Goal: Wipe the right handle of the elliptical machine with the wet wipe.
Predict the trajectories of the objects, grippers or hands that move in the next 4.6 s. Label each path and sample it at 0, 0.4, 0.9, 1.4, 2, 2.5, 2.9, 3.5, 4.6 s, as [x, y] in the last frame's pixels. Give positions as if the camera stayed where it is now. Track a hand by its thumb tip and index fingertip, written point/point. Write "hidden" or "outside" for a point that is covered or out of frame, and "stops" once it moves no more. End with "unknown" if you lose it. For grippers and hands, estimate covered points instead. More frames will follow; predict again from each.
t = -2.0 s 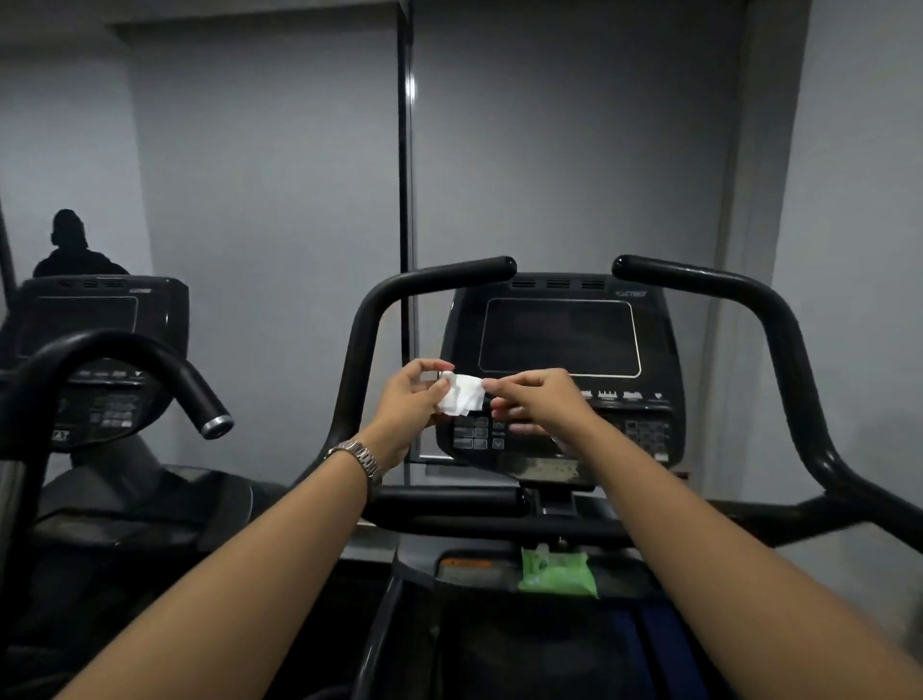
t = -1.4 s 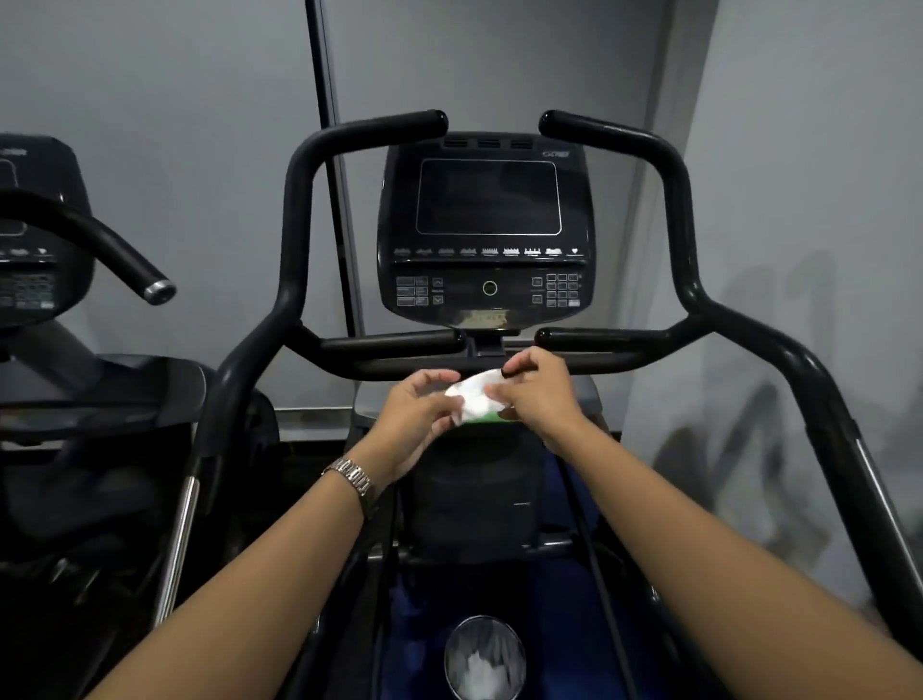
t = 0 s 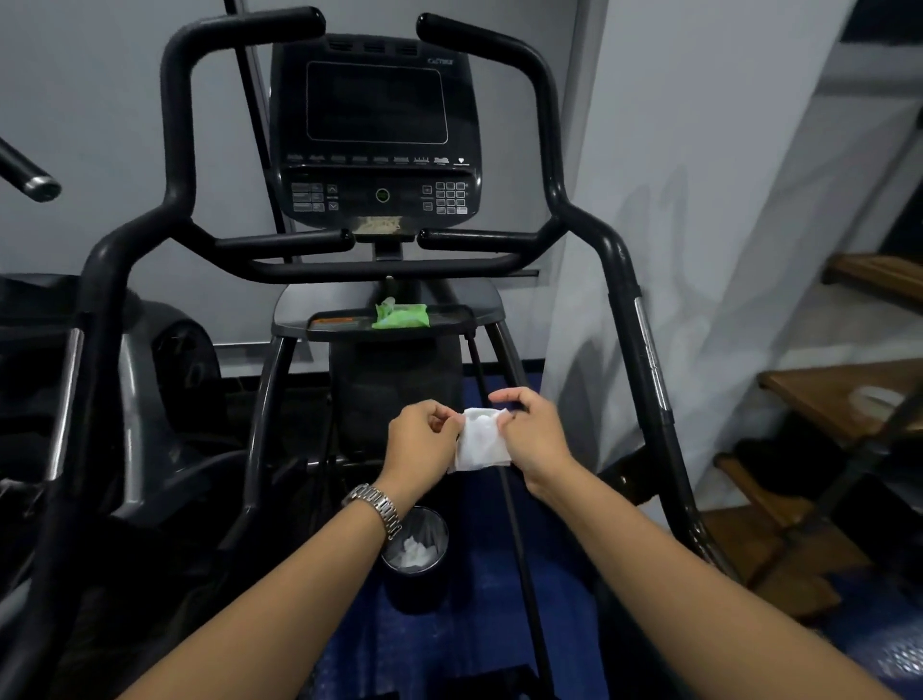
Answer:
white wet wipe: [482, 439] [504, 461] [526, 502] [587, 536] [691, 616] outside outside outside outside
left hand: [456, 417]/[459, 424] [494, 435]/[491, 430] [518, 468]/[507, 453] [590, 518]/[585, 517] [674, 595]/[675, 592] outside outside outside outside
right hand: [510, 425]/[490, 402] [501, 433]/[497, 426] [530, 461]/[524, 478] [602, 512]/[598, 508] [801, 626]/[800, 623] outside outside outside outside

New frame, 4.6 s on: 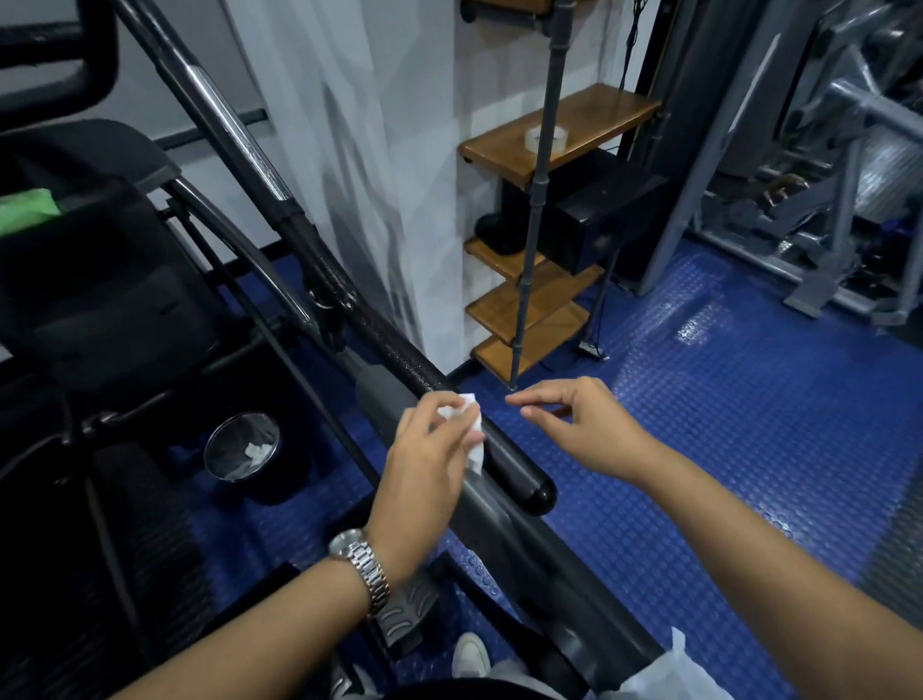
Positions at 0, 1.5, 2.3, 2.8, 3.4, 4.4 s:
white wet wipe: [467, 429] [466, 405] [467, 405] [430, 376] [435, 390] [408, 411]
left hand: [471, 437]/[482, 407] [353, 355]/[380, 322] [356, 359]/[379, 326] [354, 358]/[378, 324] [348, 362]/[378, 321] [346, 360]/[379, 313]
right hand: [521, 409]/[504, 399] [470, 417]/[456, 411] [455, 399]/[449, 393] [425, 374]/[420, 370] [440, 405]/[432, 402] [412, 403]/[420, 413]

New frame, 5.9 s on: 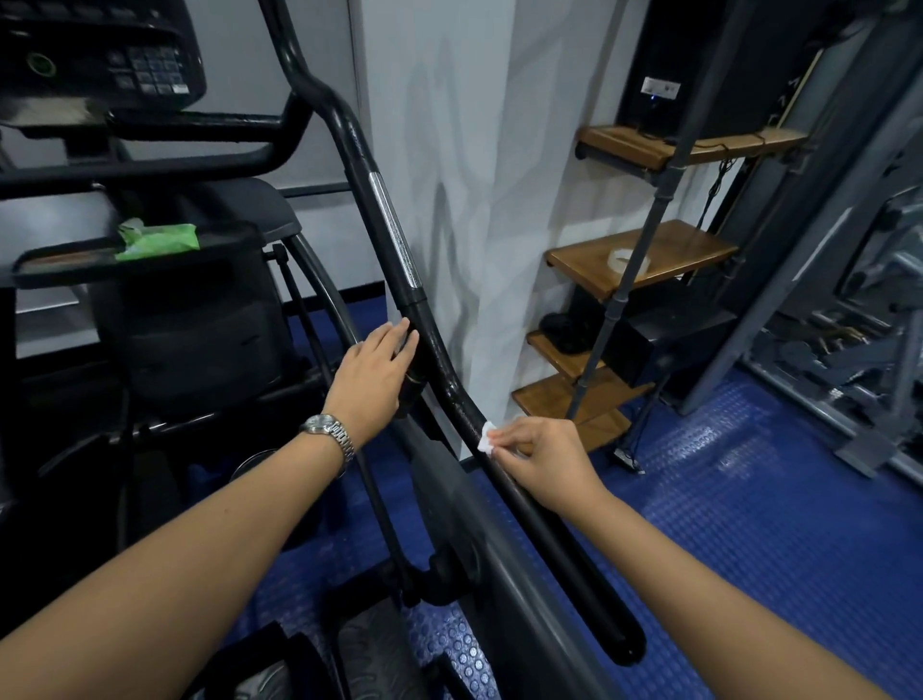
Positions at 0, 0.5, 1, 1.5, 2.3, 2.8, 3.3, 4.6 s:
white wet wipe: [487, 437] [470, 408] [470, 408] [470, 424] [446, 421] [446, 421] [447, 421] [449, 363]
right hand: [496, 447]/[489, 439] [470, 416]/[467, 412] [473, 418]/[468, 417] [481, 437]/[473, 435] [452, 430]/[457, 435] [461, 438]/[453, 438] [457, 422]/[451, 427] [452, 364]/[453, 379]

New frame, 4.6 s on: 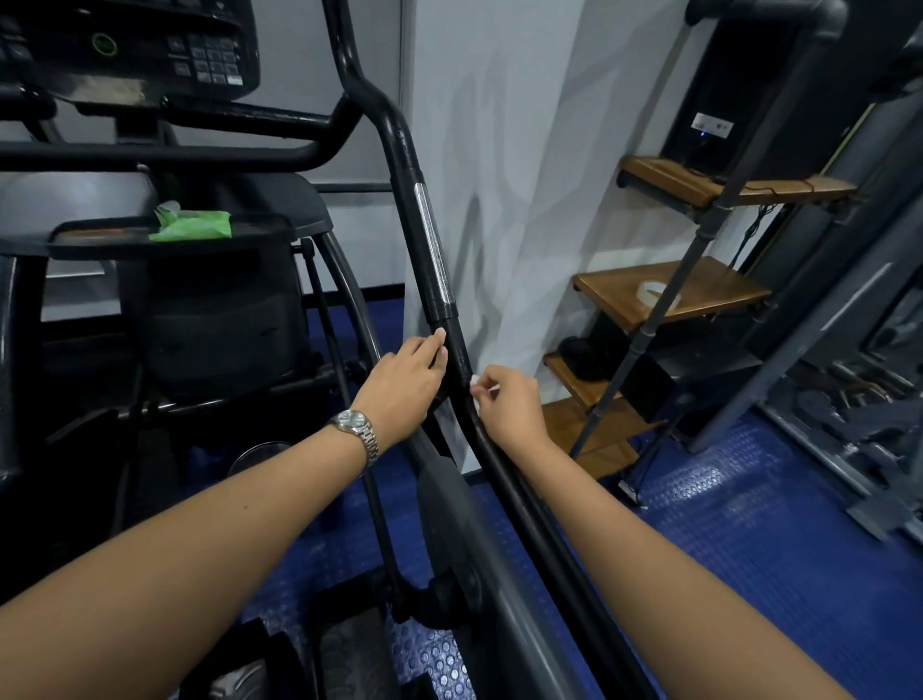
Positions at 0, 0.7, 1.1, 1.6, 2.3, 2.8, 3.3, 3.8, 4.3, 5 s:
white wet wipe: [476, 384] [461, 410] [453, 474] [433, 404] [460, 379] [448, 324] [462, 340] [479, 371] [476, 365] [473, 356]
left hand: [416, 387]/[445, 335] [413, 383]/[447, 336] [401, 392]/[434, 360] [435, 400]/[441, 409] [467, 380]/[461, 391] [457, 328]/[447, 337] [466, 348]/[466, 349] [451, 393]/[464, 383] [457, 338]/[470, 332] [464, 370]/[461, 365]
right hand: [478, 385]/[478, 401] [470, 424]/[465, 432] [452, 463]/[457, 462] [430, 417]/[432, 411] [476, 428]/[479, 426] [477, 435]/[480, 420] stops

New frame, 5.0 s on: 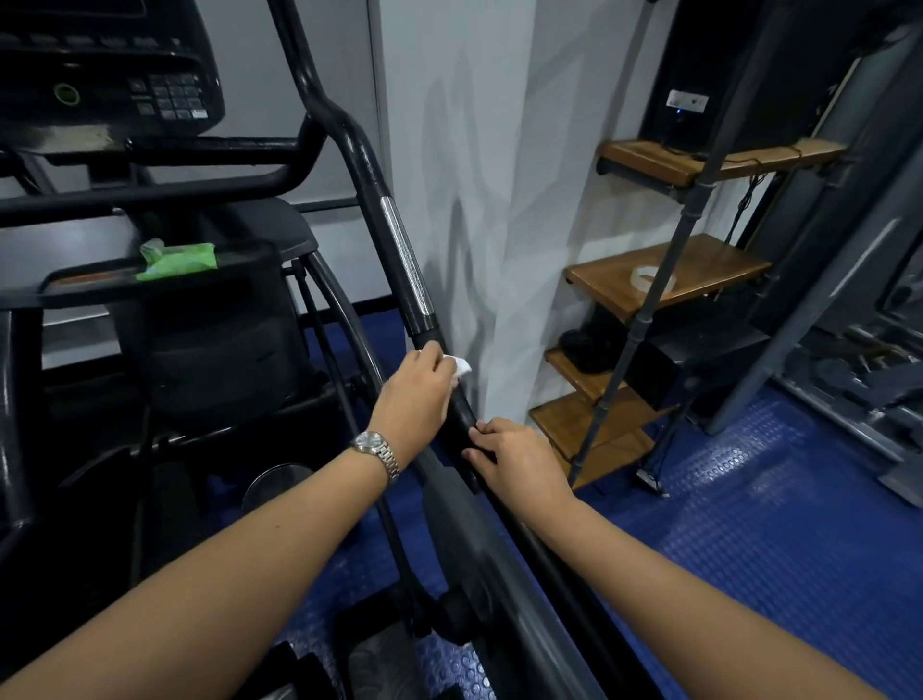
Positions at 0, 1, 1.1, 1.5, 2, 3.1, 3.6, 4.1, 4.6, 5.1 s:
white wet wipe: [457, 367] [396, 315] [393, 284] [390, 252] [407, 271] [429, 265] [454, 313] [448, 304] [443, 296] [412, 243]
left hand: [450, 381]/[446, 377] [396, 303]/[397, 325] [394, 274]/[394, 293] [398, 258]/[390, 267] [412, 284]/[402, 287] [428, 276]/[411, 280] [431, 318]/[429, 324] [440, 270]/[435, 277] [439, 286]/[429, 290] [414, 249]/[402, 254]
right hand: [466, 446]/[468, 429] [441, 380]/[457, 370] [430, 378]/[443, 369] [434, 373]/[451, 373] [434, 374]/[456, 370] [434, 371]/[454, 365] [435, 372]/[453, 358] [436, 378]/[437, 365] [437, 380]/[440, 369] [438, 370]/[443, 374]

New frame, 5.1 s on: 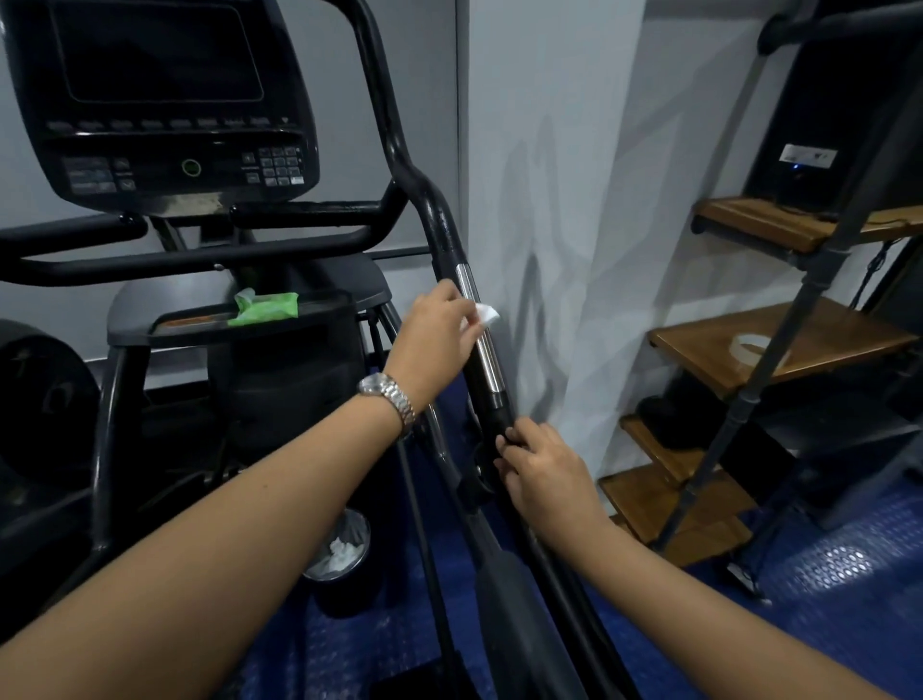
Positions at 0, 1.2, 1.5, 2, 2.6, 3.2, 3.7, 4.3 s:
white wet wipe: [485, 315] [473, 310] [483, 326] [489, 354] [520, 304] [463, 297] [453, 270] [445, 243]
left hand: [486, 322]/[473, 325] [476, 317]/[465, 325] [485, 334]/[474, 343] [468, 332]/[467, 343] [490, 367]/[455, 341] [480, 367]/[461, 351] [492, 370]/[460, 350] [502, 367]/[458, 343]
right hand: [504, 456]/[509, 461] [497, 438]/[505, 425] [482, 407]/[507, 414] [500, 347]/[500, 328] [509, 311]/[504, 289] [472, 321]/[458, 292] [466, 296]/[445, 267] [461, 256]/[445, 238]

